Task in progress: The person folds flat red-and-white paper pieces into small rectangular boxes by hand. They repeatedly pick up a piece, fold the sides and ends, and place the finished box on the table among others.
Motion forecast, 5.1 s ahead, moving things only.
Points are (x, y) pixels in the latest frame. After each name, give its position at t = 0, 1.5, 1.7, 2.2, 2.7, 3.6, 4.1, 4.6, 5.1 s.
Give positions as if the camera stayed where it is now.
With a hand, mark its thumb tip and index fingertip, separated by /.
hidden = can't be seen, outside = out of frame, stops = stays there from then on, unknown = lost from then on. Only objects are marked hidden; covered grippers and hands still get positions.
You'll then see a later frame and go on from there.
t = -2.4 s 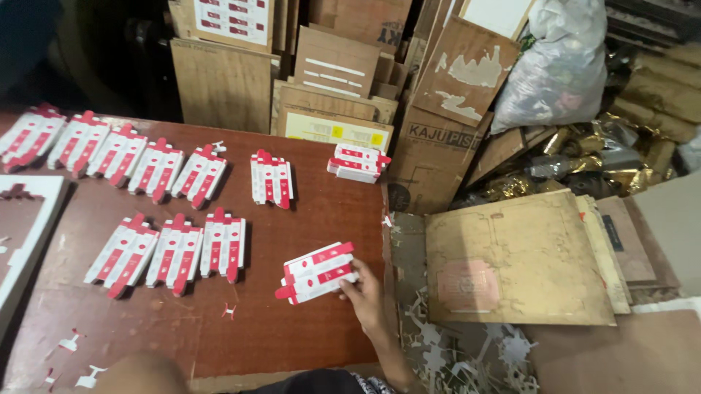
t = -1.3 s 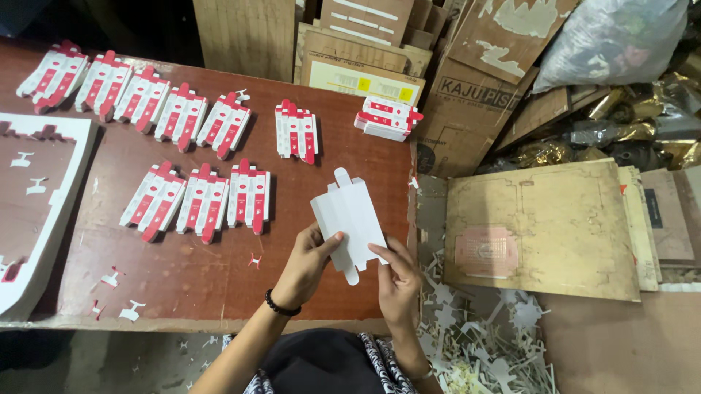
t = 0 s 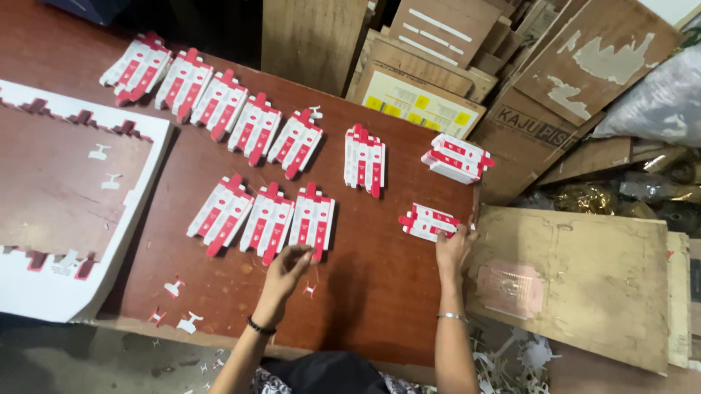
red-and-white paper box blank: (430, 223) (444, 230) stops
red-and-white paper box blank: (296, 141) (330, 138) (375, 211) (430, 311) (449, 325) (477, 313) (440, 315) (439, 326) (446, 344)
left hand: (308, 255)/(312, 248) (332, 187)/(310, 154) (382, 234)/(351, 178) (443, 334)/(418, 294) (448, 347)/(425, 334) (452, 347)/(446, 302) (434, 322)/(434, 311) (441, 335)/(440, 321) (426, 346)/(431, 339)
right hand: (441, 230)/(457, 224) (357, 133)/(358, 130) (402, 197)/(402, 192) (426, 310)/(424, 300) (444, 336)/(456, 321) (514, 315)/(513, 311) (444, 346)/(483, 317) (448, 347)/(472, 326) (466, 345)/(457, 337)

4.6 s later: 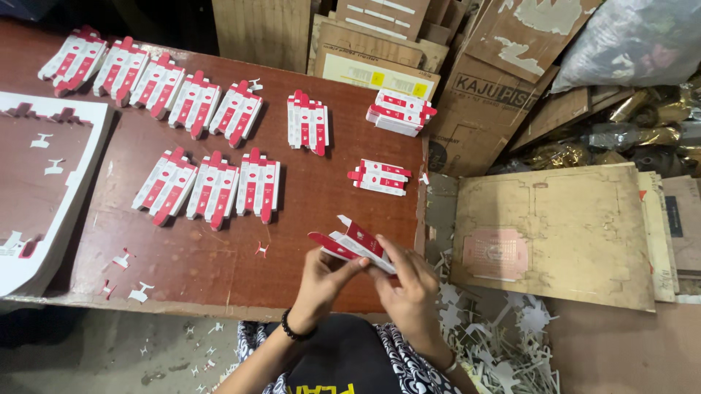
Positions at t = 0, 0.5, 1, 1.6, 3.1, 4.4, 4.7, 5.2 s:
red-and-white paper box blank: (359, 246) (367, 262) (375, 242) (386, 241) (379, 231) (340, 242) (338, 242) (351, 261)
left hand: (367, 259)/(367, 248) (347, 266)/(352, 259) (356, 248)/(361, 247) (372, 269)/(362, 220) (351, 248)/(349, 252) (331, 263)/(336, 253) (330, 256)/(338, 252) (337, 262)/(344, 239)
right hand: (368, 264)/(381, 234) (388, 262)/(376, 254) (402, 249)/(412, 222) (381, 253)/(380, 247) (409, 252)/(408, 239) (351, 262)/(345, 254) (351, 258)/(344, 250) (352, 259)/(351, 257)

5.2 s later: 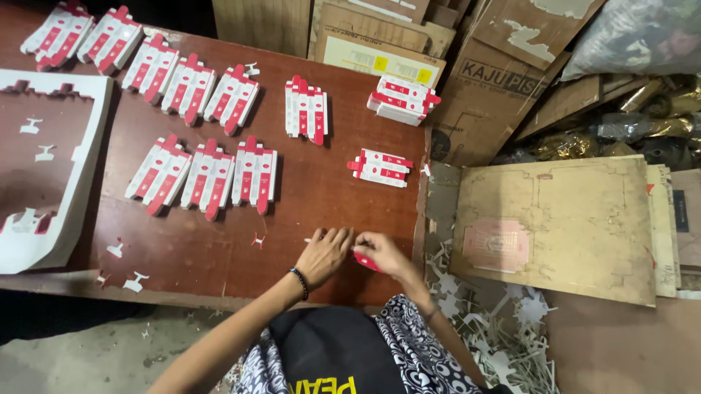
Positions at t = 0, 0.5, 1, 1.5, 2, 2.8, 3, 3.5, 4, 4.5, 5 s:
red-and-white paper box blank: (354, 252) (355, 259) (355, 276) (361, 272) (374, 280) (369, 262) (369, 281) (362, 273) (363, 261) (368, 260) (369, 253)
left hand: (340, 252)/(348, 229) (348, 258)/(344, 258) (348, 299)/(339, 263) (361, 285)/(347, 275) (356, 296)/(362, 289) (356, 239)/(350, 232) (363, 254)/(351, 230) (372, 273)/(375, 256) (372, 260)/(369, 248) stops
right hand: (356, 249)/(354, 247) (365, 264)/(360, 246) (354, 290)/(358, 261) (370, 282)/(364, 264) (381, 291)/(386, 282) (381, 274)/(379, 250) (376, 270)/(380, 238) (382, 254)/(387, 244) (376, 253)/(384, 229) (381, 247)/(389, 234) (378, 254)/(382, 252)

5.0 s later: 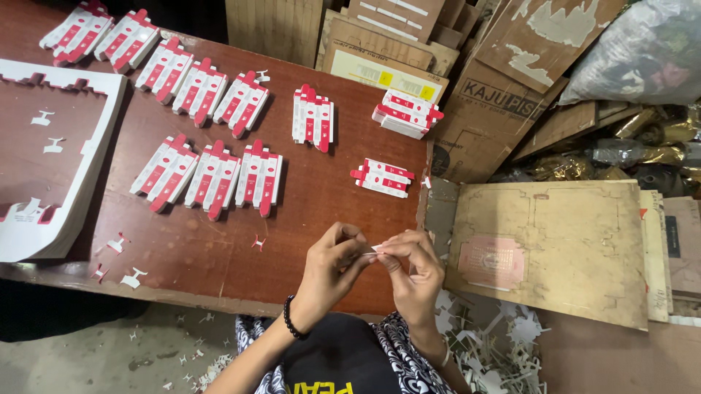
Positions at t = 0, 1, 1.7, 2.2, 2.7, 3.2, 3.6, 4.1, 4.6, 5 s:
red-and-white paper box blank: (370, 253) (364, 256) (357, 261) (359, 250) (363, 253) (358, 253) (363, 260) (362, 262) (361, 263) (344, 239)
left hand: (372, 257)/(366, 251) (366, 263)/(366, 235) (362, 259)/(366, 249) (367, 264)/(366, 263) (360, 252)/(363, 247) (360, 258)/(360, 251) (369, 281)/(375, 253) (369, 273)/(368, 260) (344, 245)/(349, 241) (313, 222)/(321, 219)
right hand: (379, 254)/(383, 252) (383, 248)/(395, 216) (381, 247)/(388, 246) (373, 249)/(379, 242) (371, 245)/(388, 219) (369, 255)/(372, 241) (364, 263)/(377, 230) (376, 260)/(377, 251) (378, 266)/(397, 221) (377, 274)/(388, 225)

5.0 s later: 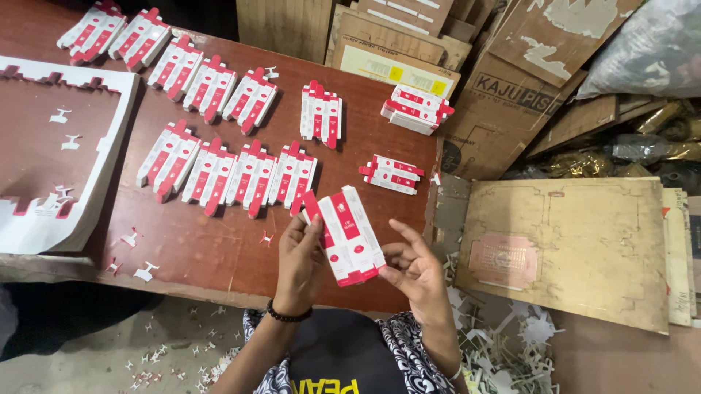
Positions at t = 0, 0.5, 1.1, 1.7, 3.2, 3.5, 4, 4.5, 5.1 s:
red-and-white paper box blank: (347, 235) (350, 235) (355, 244) (352, 241) (398, 179) (388, 172) (400, 172) stops
left hand: (316, 218)/(324, 215) (319, 224)/(329, 221) (339, 233)/(354, 232) (328, 231)/(334, 225) (288, 232)/(274, 222) (267, 225)/(257, 219) (203, 234)/(199, 232) (195, 233)/(194, 230) (200, 193)/(195, 185)
right hand: (380, 271)/(392, 222) (377, 277)/(391, 226) (366, 277)/(369, 252) (381, 267)/(387, 238) (412, 183)/(427, 172) (399, 167)/(412, 150) (220, 111)/(224, 55) (226, 120)/(215, 62) (221, 57)/(216, 38)

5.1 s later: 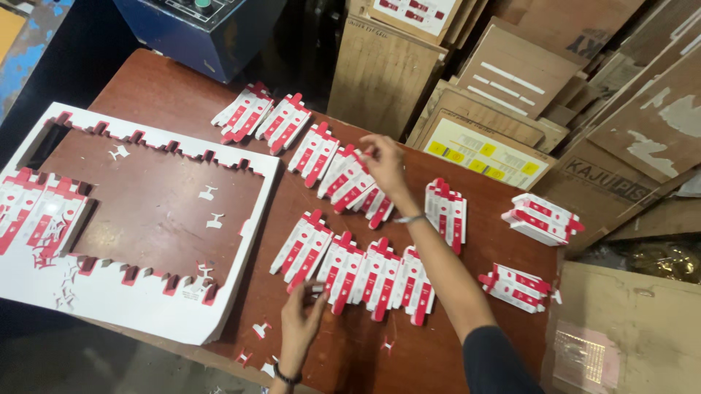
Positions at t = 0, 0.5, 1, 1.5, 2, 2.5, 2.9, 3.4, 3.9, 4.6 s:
red-and-white paper box blank: (353, 178) (478, 342) (510, 393) (520, 388) (529, 386) (538, 370) (533, 373) outside (526, 374) (531, 366)
left hand: (325, 293)/(319, 282) (461, 323)/(454, 310) outside/(491, 352) (506, 393)/(484, 380) (483, 370)/(467, 377) outside/(516, 341) (521, 388)/(507, 364) outside/(501, 393) (500, 379)/(494, 372) outside/(515, 359)
right hand: (361, 157)/(362, 141) (499, 330)/(518, 286) outside/(516, 353) (517, 387)/(526, 374) (562, 392)/(571, 356) (531, 372)/(527, 350) (514, 374)/(512, 363) outside (529, 377)/(531, 357) (513, 372)/(510, 363)

